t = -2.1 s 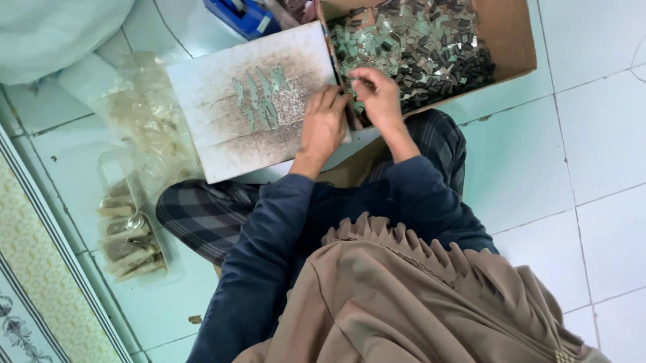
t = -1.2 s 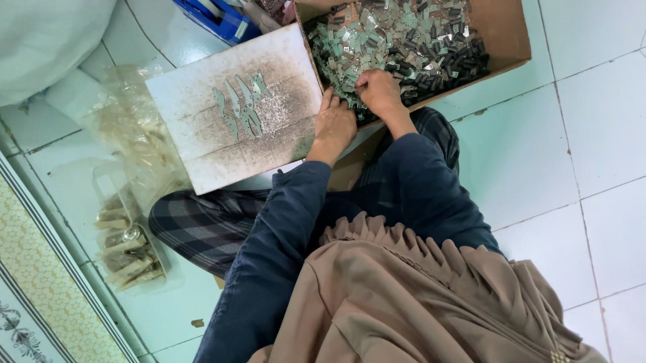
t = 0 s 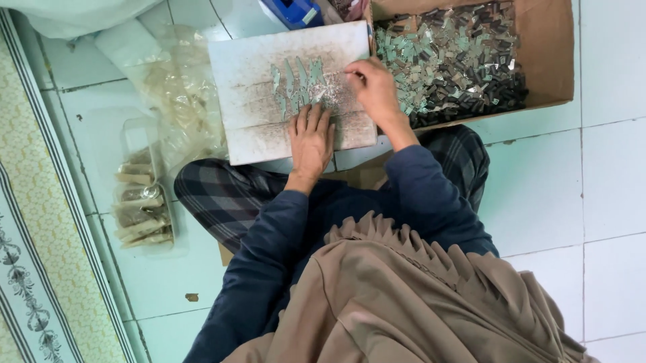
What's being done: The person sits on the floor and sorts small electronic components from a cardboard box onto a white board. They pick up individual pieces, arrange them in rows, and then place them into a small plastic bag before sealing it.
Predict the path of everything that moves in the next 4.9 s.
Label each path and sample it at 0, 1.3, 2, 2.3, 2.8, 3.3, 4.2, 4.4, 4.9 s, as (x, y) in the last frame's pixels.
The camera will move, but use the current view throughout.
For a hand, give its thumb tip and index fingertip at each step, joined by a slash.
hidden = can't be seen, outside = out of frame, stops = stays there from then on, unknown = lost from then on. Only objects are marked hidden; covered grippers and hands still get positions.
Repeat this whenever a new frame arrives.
small clear plastic bag: hidden hidden hidden hidden (194, 119) (183, 126) (247, 182) (276, 165) (280, 150)
left hand: (334, 124)/(330, 109) (397, 119)/(403, 118) (315, 137)/(324, 130) (239, 143)/(245, 132) (211, 151)/(211, 150) (178, 160)/(183, 153) (182, 177)/(190, 178) (191, 159)/(198, 164) (312, 173)/(293, 142)
right hand: (351, 76)/(348, 71) (404, 86)/(408, 76) (334, 113)/(335, 99) (258, 131)/(249, 122) (223, 149)/(222, 147) (219, 136)/(212, 120) (302, 176)/(299, 165) (345, 154)/(342, 145) (320, 152)/(328, 151)

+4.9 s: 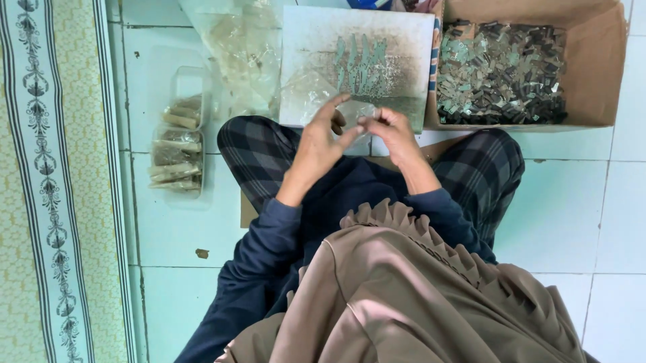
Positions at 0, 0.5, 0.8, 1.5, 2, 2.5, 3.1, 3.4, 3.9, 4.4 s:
small clear plastic bag: (325, 106) (324, 106) (312, 90) (287, 79) (289, 80) (302, 84) (314, 78) (322, 70) (342, 71) (334, 82)
left hand: (358, 128)/(345, 95) (329, 134)/(332, 107) (302, 113)/(307, 91) (284, 103)/(289, 83) (281, 90)/(281, 64) (303, 95)/(306, 74) (310, 87)/(319, 65) (312, 81)/(320, 51) (323, 73)/(338, 45) (316, 88)/(329, 63)
right hand: (360, 119)/(367, 121) (344, 123)/(357, 130) (354, 82)/(360, 84) (347, 40)/(347, 35) (349, 55)/(349, 47) (356, 87)/(361, 69) (367, 79)/(368, 75) (392, 58)/(391, 61) (364, 35)/(356, 30) (365, 51)/(371, 43)

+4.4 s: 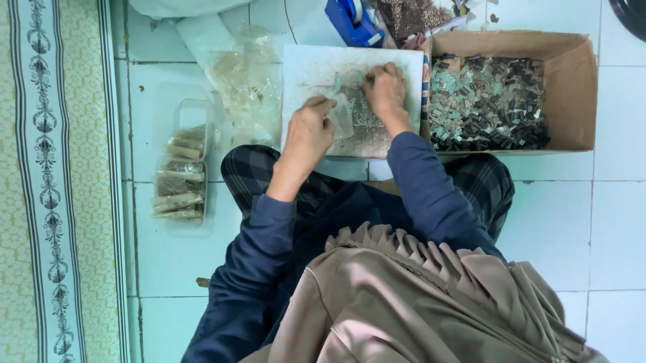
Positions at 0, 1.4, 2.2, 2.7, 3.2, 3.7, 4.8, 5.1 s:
small clear plastic bag: (338, 116) (312, 99) (330, 107) (314, 99) (340, 90) (333, 110) (302, 107) (311, 107)
left hand: (323, 122)/(334, 100) (301, 106)/(305, 74) (316, 112)/(325, 85) (303, 106)/(306, 74) (318, 91)/(330, 68) (313, 112)/(326, 87) (283, 87)/(301, 82) (288, 94)/(307, 82)
right hand: (363, 84)/(369, 76) (361, 88)/(365, 72) (381, 85)/(389, 77) (362, 82)/(361, 74) (350, 102)/(349, 97) (346, 104)/(350, 96) (342, 67)/(330, 60) (342, 92)/(345, 87)

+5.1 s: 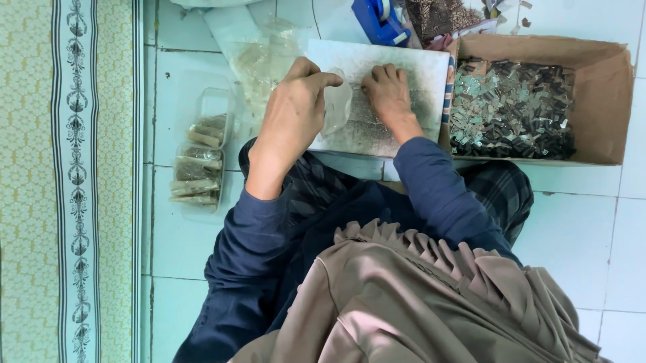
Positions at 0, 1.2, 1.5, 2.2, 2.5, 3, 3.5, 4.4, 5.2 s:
small clear plastic bag: (336, 103) (360, 94) (359, 97) (365, 97) (363, 96) (369, 96) (375, 92) (368, 83) (386, 81)
flat curved metal piece: (399, 81) (399, 81) (399, 81) (399, 81) (399, 81) (399, 81) (399, 81) (396, 79) (423, 48)
left hand: (314, 88)/(334, 77) (339, 93)/(351, 60) (335, 97)/(350, 73) (341, 97)/(353, 63) (343, 95)/(353, 71) (346, 92)/(355, 59) (352, 96)/(361, 67) (351, 88)/(352, 55) (363, 86)/(374, 53)
right hand: (365, 90)/(368, 85) (414, 88)/(413, 82) (390, 111)/(392, 102) (388, 115)/(392, 109) (410, 88)/(410, 85) (400, 96)/(408, 94) (399, 110)/(402, 100) (396, 85)/(404, 78) (415, 64)/(430, 36)

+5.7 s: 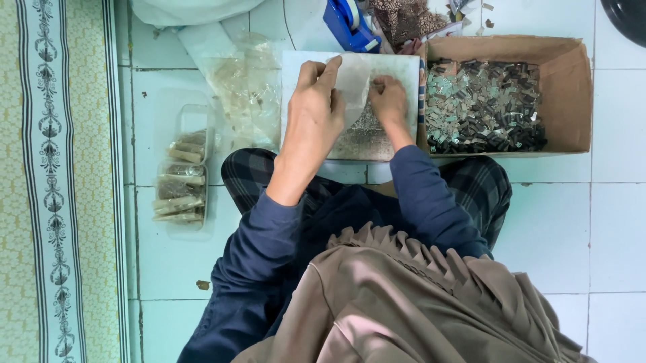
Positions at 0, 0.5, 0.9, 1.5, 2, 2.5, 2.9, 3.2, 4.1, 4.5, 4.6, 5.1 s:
small clear plastic bag: (352, 87) (346, 85) (343, 86) (337, 102) (356, 46) (347, 130) (348, 123) (347, 122) (347, 118) (348, 117) (348, 118) (349, 113)
left hand: (331, 92)/(335, 58) (328, 91)/(329, 62) (322, 89)/(328, 58) (309, 89)/(291, 49) (286, 111)/(283, 92) (319, 152)/(336, 121) (339, 156)/(344, 143) (330, 149)/(324, 130) (353, 167)/(354, 133) (343, 161)/(353, 136) (344, 160)/(351, 137) (338, 131)/(332, 132)
right hand: (370, 88)/(374, 82) (371, 91)/(376, 81) (355, 66)/(361, 46) (343, 91)/(336, 83) (360, 37)/(353, 30) (349, 156)/(341, 150) (355, 148)/(352, 144) (356, 130)/(363, 123) (361, 147)/(364, 131) (350, 165)/(354, 137) (353, 165)/(355, 137) (363, 130)/(364, 129)

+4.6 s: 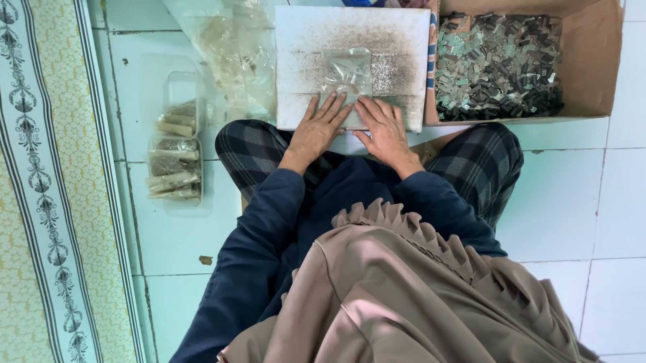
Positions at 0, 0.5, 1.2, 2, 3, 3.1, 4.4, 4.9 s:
strip of clear tape: hidden hidden hidden hidden hidden outside outside (354, 77)
left hand: (344, 129)/(351, 104) (336, 98)/(330, 99) (332, 100)/(342, 92) (335, 89)/(331, 88) (323, 97)/(344, 83) (323, 98)/(344, 84) (324, 96)/(343, 82) (329, 88)/(342, 85)
right hand: (352, 134)/(355, 104) (363, 96)/(365, 95) (375, 92)/(368, 88) (365, 92)/(372, 91) outside outside (385, 10)/(384, 4) (357, 77)/(362, 72)

